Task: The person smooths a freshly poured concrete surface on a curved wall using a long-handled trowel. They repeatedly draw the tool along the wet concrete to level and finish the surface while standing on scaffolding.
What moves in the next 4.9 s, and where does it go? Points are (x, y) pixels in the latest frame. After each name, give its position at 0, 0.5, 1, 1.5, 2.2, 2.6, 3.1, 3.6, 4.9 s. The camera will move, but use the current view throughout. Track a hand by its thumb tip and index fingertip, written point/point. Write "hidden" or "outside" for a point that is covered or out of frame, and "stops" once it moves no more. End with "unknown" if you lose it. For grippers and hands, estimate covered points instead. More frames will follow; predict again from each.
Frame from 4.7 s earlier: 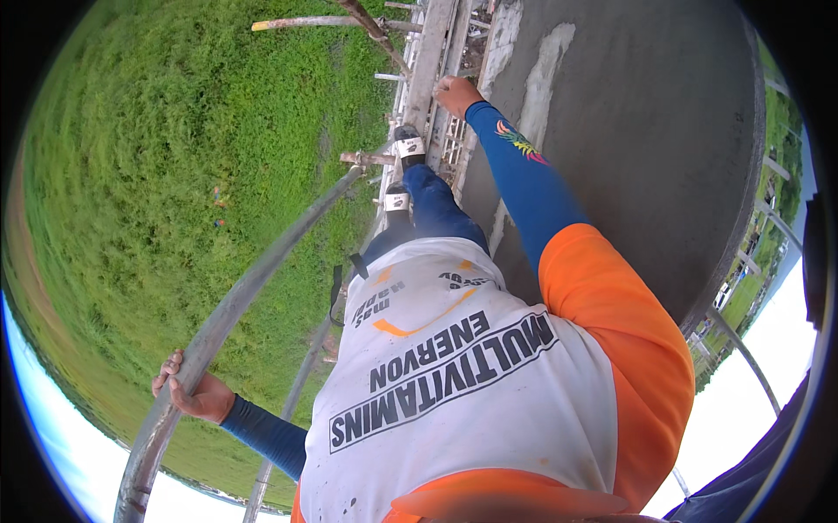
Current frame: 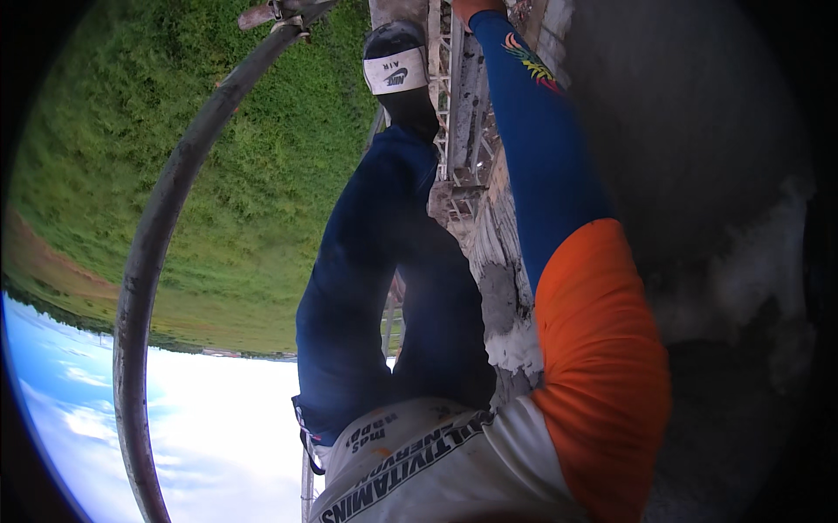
long cement-stained metal screed bar: (467, 78) (490, 38) outside outside (63, 217) (44, 164) hidden (81, 101) (151, 432)

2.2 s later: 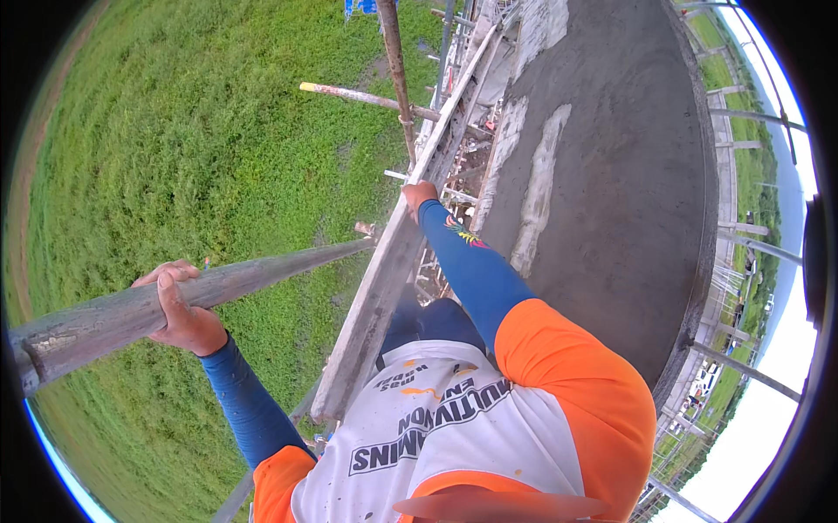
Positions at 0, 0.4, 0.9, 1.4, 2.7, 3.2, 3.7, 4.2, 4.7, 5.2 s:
long cement-stained metal screed bar: (409, 220) (405, 211) (409, 202) (380, 203) (375, 248) (355, 291) (335, 356) (349, 346) (321, 450) (327, 494)
left hand: (162, 273)/(167, 272) (167, 267)/(174, 268) (179, 250)/(153, 245) (178, 238)/(162, 239) (386, 323)/(362, 311) (365, 355)/(329, 346) (309, 429)/(298, 420) (318, 437)/(322, 441) outside/(288, 517) outside
right hand: (405, 189)/(406, 193) (407, 180)/(406, 184) (409, 162)/(412, 171) (400, 141)/(407, 146) (417, 161)/(407, 149) (407, 220)/(368, 206) (415, 248)/(359, 236) (441, 202)/(415, 189) (390, 322)/(364, 305) (380, 374)/(344, 361)

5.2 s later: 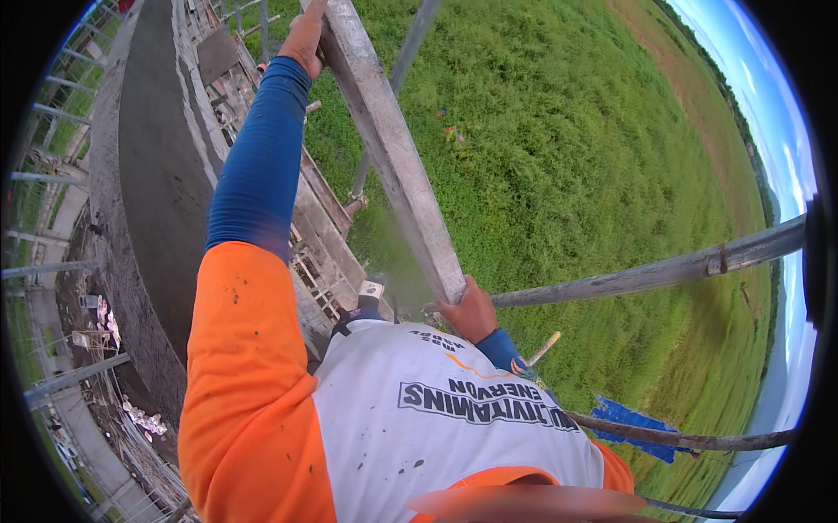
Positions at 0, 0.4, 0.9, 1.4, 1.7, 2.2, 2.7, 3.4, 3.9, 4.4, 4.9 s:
long cement-stained metal screed bar: (395, 157) (451, 161) (423, 157) (470, 159) (461, 152) (441, 132) (391, 128) (419, 170) (416, 139) (403, 110) (353, 104)
left hand: (326, 4)/(336, 15) (406, 112)/(439, 108) (350, 52)/(399, 43) (438, 224)/(482, 214) (444, 213)/(485, 213) (426, 203)/(454, 204) (337, 120)/(381, 121) (90, 162)/(89, 165) (98, 164)/(96, 181) (101, 163)/(97, 188) (95, 189)/(89, 209)
right hand: (439, 302)/(462, 282) (467, 293)/(491, 268) (439, 272)/(467, 239) (459, 250)/(479, 221) (453, 237)/(473, 207) (453, 352)/(459, 309) (447, 319)/(459, 299) (435, 264)/(447, 250) (424, 224)/(434, 212) (413, 201)/(422, 190) (366, 174)/(377, 165)

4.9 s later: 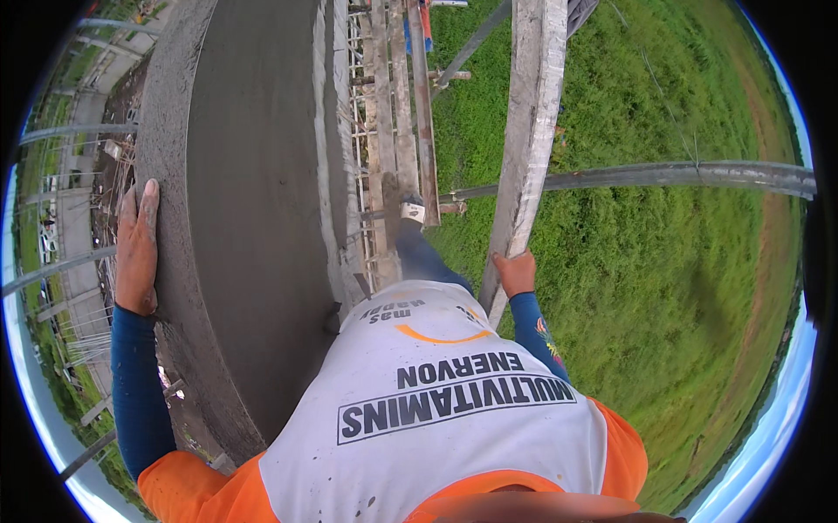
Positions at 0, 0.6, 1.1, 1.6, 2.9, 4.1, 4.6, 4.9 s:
long cement-stained metal screed bar: (525, 163) (503, 110) (502, 91) (507, 49) outside outside outside outside
left hand: (148, 190)/(138, 185) (147, 219)/(134, 208) (109, 83)/(139, 91) (146, 20)/(178, 35) (120, 59)/(161, 64) unknown
right hand: (495, 256)/(509, 246) (487, 177)/(501, 173) (487, 151)/(501, 150) (485, 125)/(497, 122) (449, 2)/(466, 8) outside outside outside

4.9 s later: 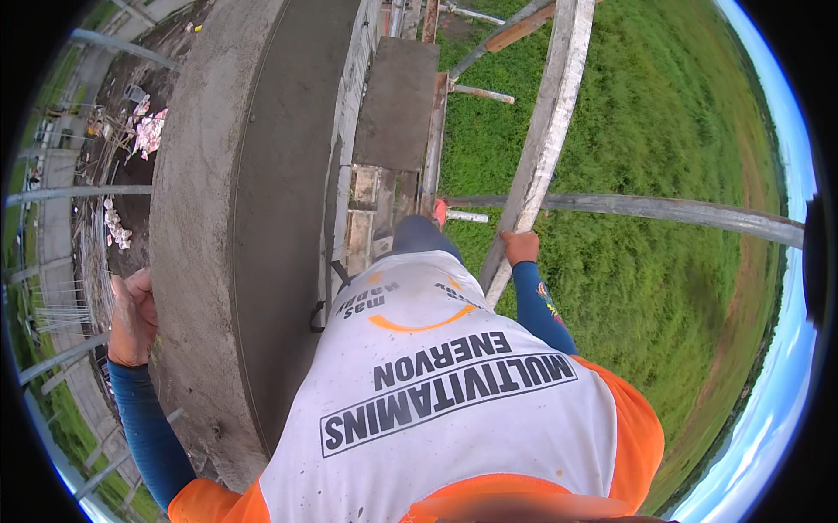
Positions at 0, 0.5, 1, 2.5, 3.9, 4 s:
long cement-stained metal screed bar: (541, 150) (528, 119) (515, 108) (528, 67) (532, 23) (532, 22)
left hand: (111, 273)/(173, 268) (114, 283)/(175, 276) (109, 267)/(157, 281) (213, 10)/(208, 41) outside outside
right hand: (501, 231)/(515, 236) (495, 199)/(510, 205) (485, 187)/(502, 192) (503, 132)/(515, 139) (511, 64)/(523, 73) (512, 62)/(523, 71)

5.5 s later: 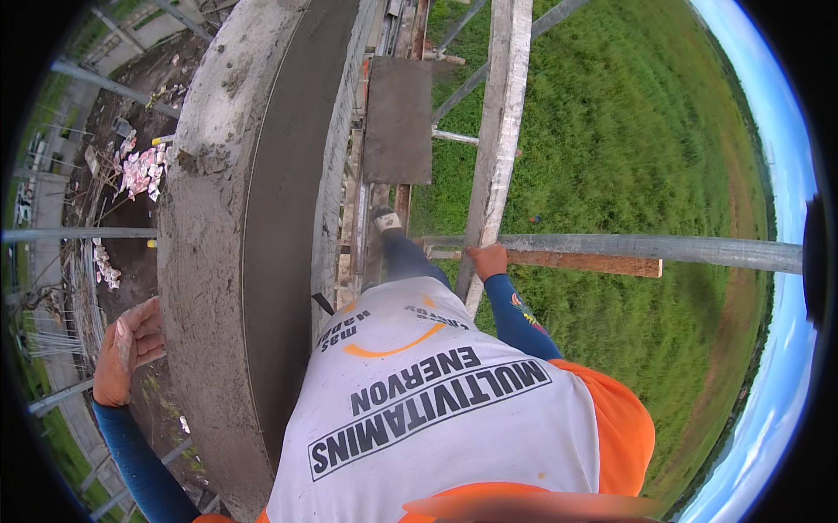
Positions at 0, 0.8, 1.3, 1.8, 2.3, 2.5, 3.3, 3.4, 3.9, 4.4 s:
long cement-stained metal screed bar: (495, 163) (496, 117) (500, 117) (505, 105) (508, 103) (503, 96) (507, 64) (508, 60) (500, 48) (495, 40)
left hand: (118, 315)/(149, 304) (139, 122)/(182, 161) (121, 171)/(153, 198) (134, 152)/(167, 181) (124, 160)/(152, 195) (147, 88)/(175, 136) (183, 20)/(215, 51) (186, 21)/(214, 52) (209, 17)/(223, 45) (205, 30)/(210, 56)
right hand: (467, 253)/(483, 251) (474, 193)/(488, 197) (480, 179)/(495, 185) (482, 176)/(495, 181) (485, 168)/(499, 172) (478, 164)/(492, 165) (486, 110)/(498, 118) (489, 105)/(501, 115) (485, 100)/(500, 110) (478, 101)/(494, 106)

